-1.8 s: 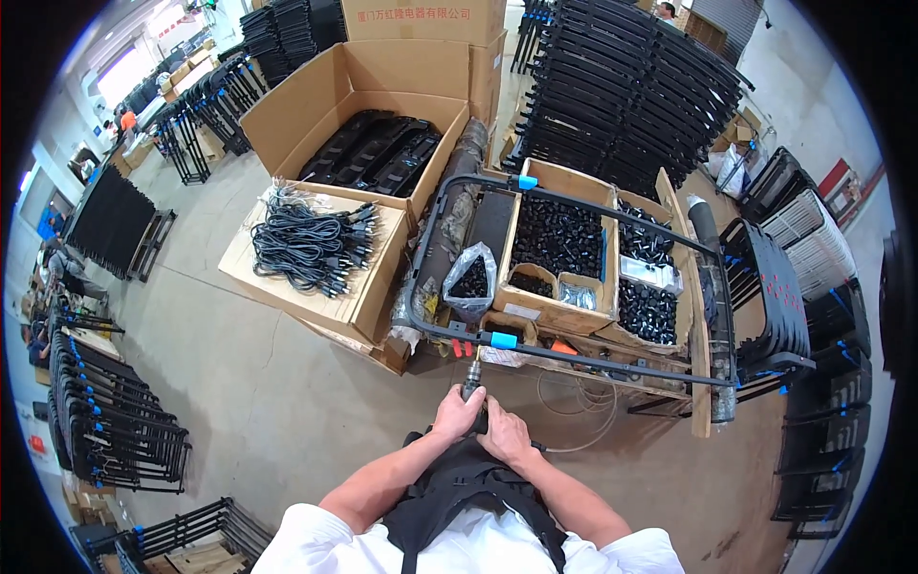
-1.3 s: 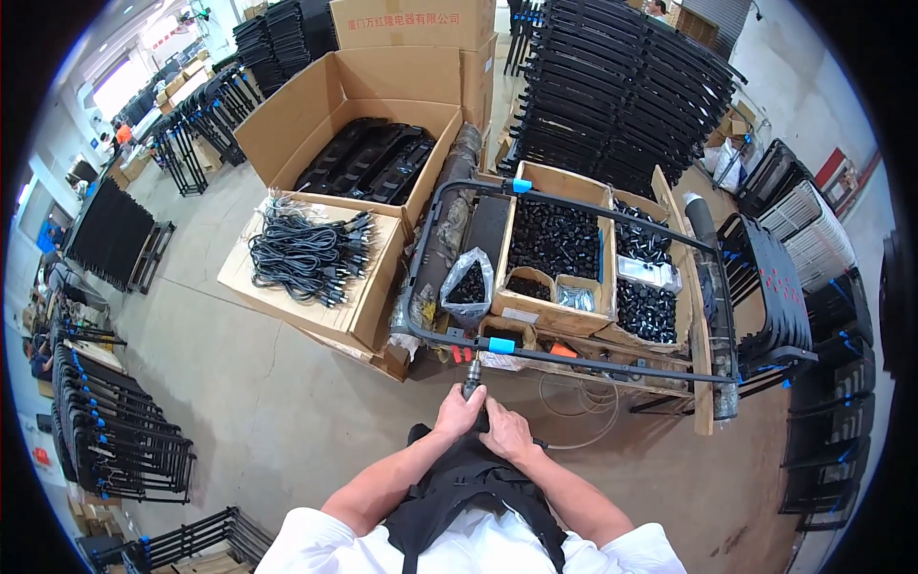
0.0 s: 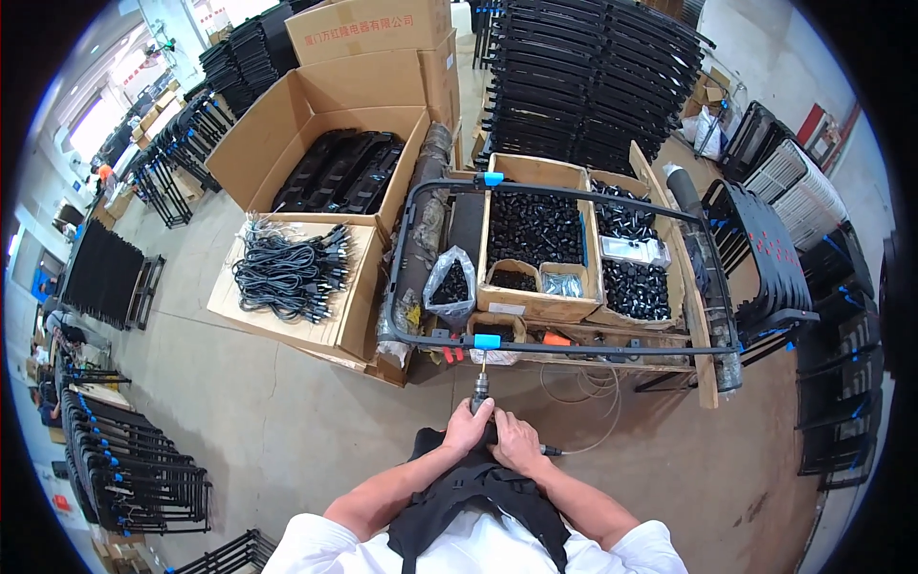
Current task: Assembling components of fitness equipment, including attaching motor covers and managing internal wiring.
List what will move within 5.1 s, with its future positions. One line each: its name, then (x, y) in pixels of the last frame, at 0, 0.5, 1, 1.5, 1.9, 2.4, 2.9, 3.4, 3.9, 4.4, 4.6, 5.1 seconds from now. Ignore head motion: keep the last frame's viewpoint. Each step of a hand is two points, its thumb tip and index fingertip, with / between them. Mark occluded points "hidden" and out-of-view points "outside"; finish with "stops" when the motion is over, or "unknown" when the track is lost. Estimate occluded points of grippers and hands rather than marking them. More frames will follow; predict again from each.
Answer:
pneumatic drill: (480, 397) (483, 395) (483, 389) (484, 389) (484, 395) (511, 427) (647, 382) (666, 348) (672, 354) stops
black threaded leveling foot: hidden hidden hidden hidden hidden hidden hidden hidden (611, 298) (662, 237) (685, 217) (690, 216)
black threaded leveling foot: hidden hidden hidden hidden hidden hidden hidden hidden hidden hidden (646, 304) (698, 340)
left hand: (489, 401)/(480, 410) (493, 397)/(484, 405) (495, 391)/(481, 396) (496, 392)/(483, 397) (496, 401)/(483, 406) (512, 428)/(504, 437) (589, 373)/(586, 381) (598, 313)/(596, 302) (617, 304)/(608, 298) (662, 236)/(658, 236) (687, 219)/(684, 214) (688, 218)/(693, 215)
right hand: (492, 445)/(498, 414) (497, 441)/(504, 409) (496, 436)/(505, 400) (497, 437)/(499, 411) (503, 443)/(502, 420) (519, 471)/(522, 443) (637, 404)/(652, 393) (648, 370)/(664, 356) (669, 349)/(664, 355) (611, 326)/(610, 326) (649, 310)/(644, 306) (698, 346)/(695, 337)

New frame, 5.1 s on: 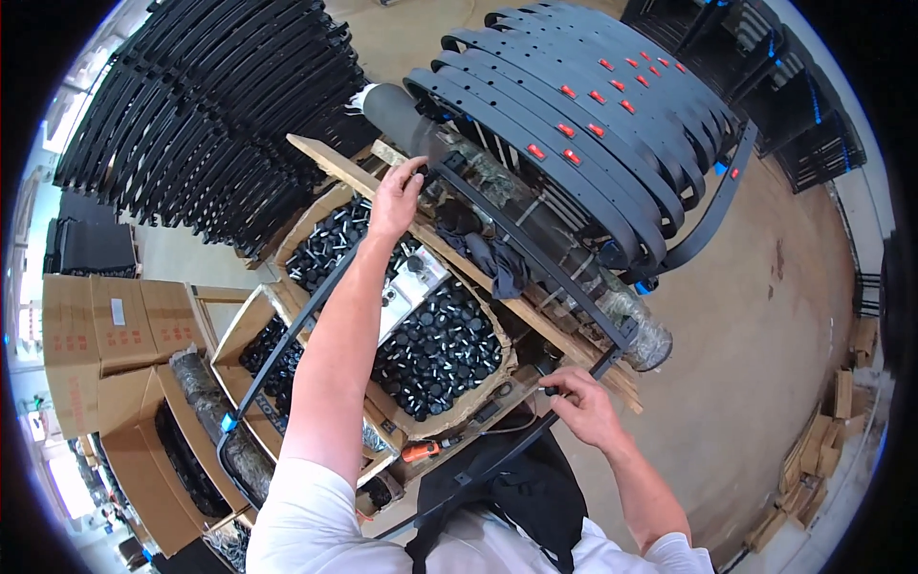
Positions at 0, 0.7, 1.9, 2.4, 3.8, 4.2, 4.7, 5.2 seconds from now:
black threaded leveling foot: (551, 389) (638, 349) (630, 360) (627, 356) (623, 351) stops
left hand: (420, 177)/(425, 159) (426, 172)/(430, 159) (439, 169)/(446, 158) (427, 170)/(431, 156) (449, 171)/(404, 146) (406, 156)/(373, 138) (429, 161)/(398, 172) (442, 179)/(414, 172)
right hand: (554, 403)/(545, 386) (637, 361)/(642, 342) (623, 366)/(643, 351) (626, 388)/(650, 370) (614, 355)/(637, 358) stops

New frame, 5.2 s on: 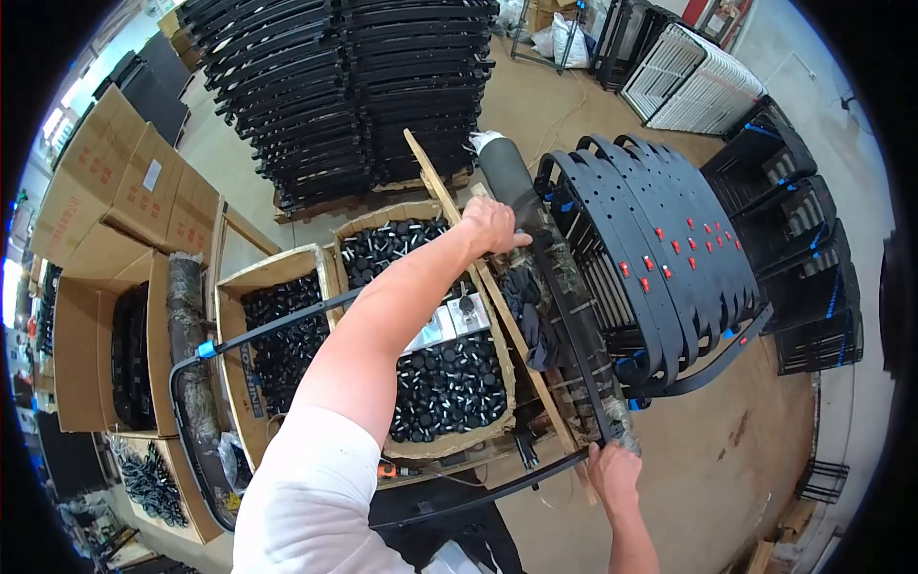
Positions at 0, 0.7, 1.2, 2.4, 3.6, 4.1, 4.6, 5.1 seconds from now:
left hand: (522, 245)/(500, 227) (533, 246)/(509, 225) (520, 246)/(503, 229) (437, 292)/(435, 289) (405, 504)/(393, 487) (379, 515)/(377, 493) (368, 513)/(362, 496) (354, 509)/(348, 496)
right hand: (594, 447)/(609, 457) (593, 449)/(608, 456) (592, 449)/(608, 454) (469, 308)/(467, 300) (471, 325)/(465, 306) (436, 359)/(430, 342) (346, 292)/(335, 275) (326, 287)/(322, 273)

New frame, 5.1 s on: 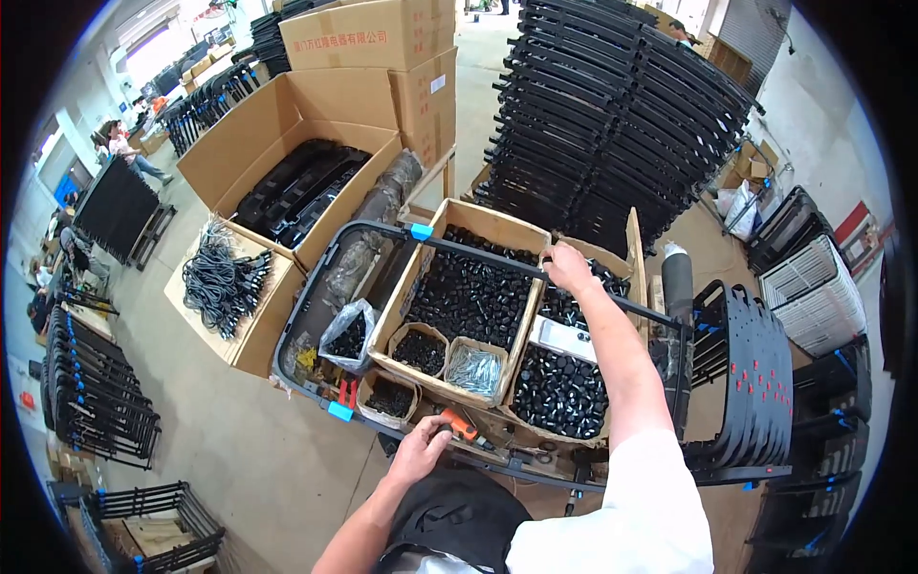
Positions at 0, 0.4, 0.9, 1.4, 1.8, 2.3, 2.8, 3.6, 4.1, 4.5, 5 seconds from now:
left hand: (448, 434)/(448, 422) (450, 438)/(448, 425) (453, 438)/(455, 423) (460, 439)/(462, 424) (465, 456)/(465, 440) (484, 480)/(491, 464) (484, 473)/(496, 459) (498, 476)/(504, 467) (486, 478)/(499, 460) (493, 478)/(503, 460) (486, 477)/(488, 447)

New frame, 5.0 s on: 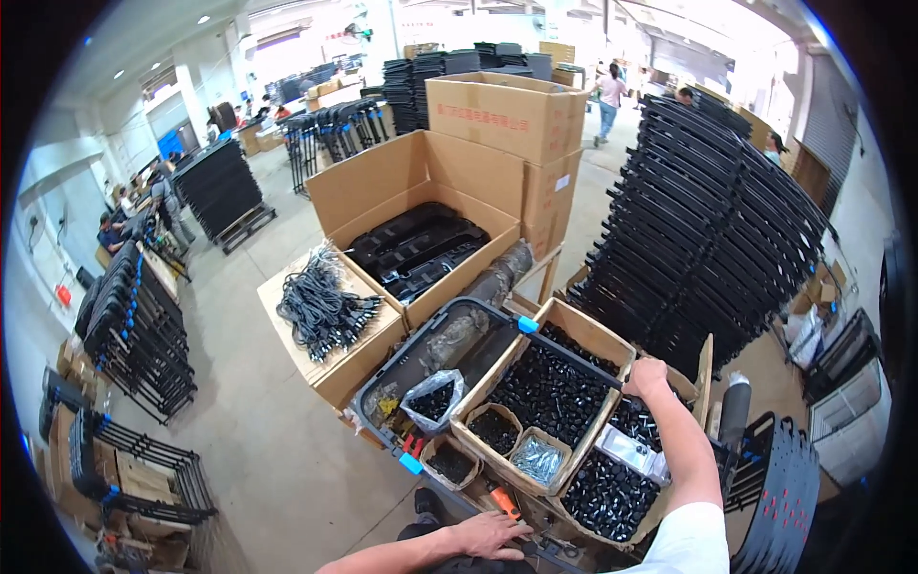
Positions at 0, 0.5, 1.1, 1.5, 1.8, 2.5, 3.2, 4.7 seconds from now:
black power cord: hidden hidden hidden hidden hidden hidden (297, 327) (243, 230)
left hand: (521, 554)/(531, 529) (530, 557)/(538, 537) (527, 555)/(535, 537) (526, 561)/(537, 544) (527, 558)/(543, 543) (524, 544)/(540, 518) (297, 322)/(299, 328) (227, 206)/(242, 199)
right hand: (623, 389)/(637, 379) (637, 386)/(639, 380) (641, 386)/(643, 384) (641, 383)/(643, 383) (640, 382)/(643, 381) (623, 382)/(635, 372) (537, 551)/(558, 545) (561, 573)/(577, 563)

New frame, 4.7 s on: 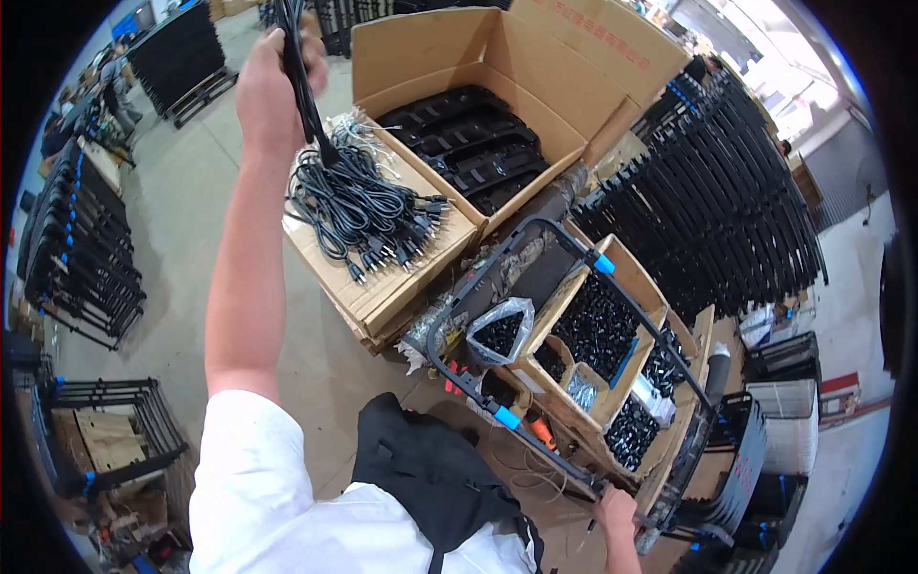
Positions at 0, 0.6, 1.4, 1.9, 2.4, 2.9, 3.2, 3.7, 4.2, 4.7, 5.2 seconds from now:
black power cord: (300, 79) (498, 373) (508, 364) (531, 391) (533, 425) (523, 445) (583, 416) (519, 450) (460, 454) (432, 435) (428, 414)
left hand: (280, 33)/(311, 25) (485, 399)/(481, 392) (495, 389)/(485, 384) (519, 414)/(516, 413) (540, 424)/(526, 444) (487, 459)/(469, 460) (486, 417)/(490, 402) (524, 421)/(527, 428) (468, 443)/(467, 444) (430, 400)/(430, 400) (441, 385)/(439, 388)
right hand: (600, 503)/(611, 494) (597, 494)/(602, 479) (580, 485)/(592, 479) (572, 435)/(565, 440) (627, 373)/(613, 371) (648, 384)/(636, 382) (587, 417)/(568, 407) (526, 462)/(506, 463) (464, 457)/(451, 467) (433, 421)/(422, 419) (435, 403)/(421, 413)

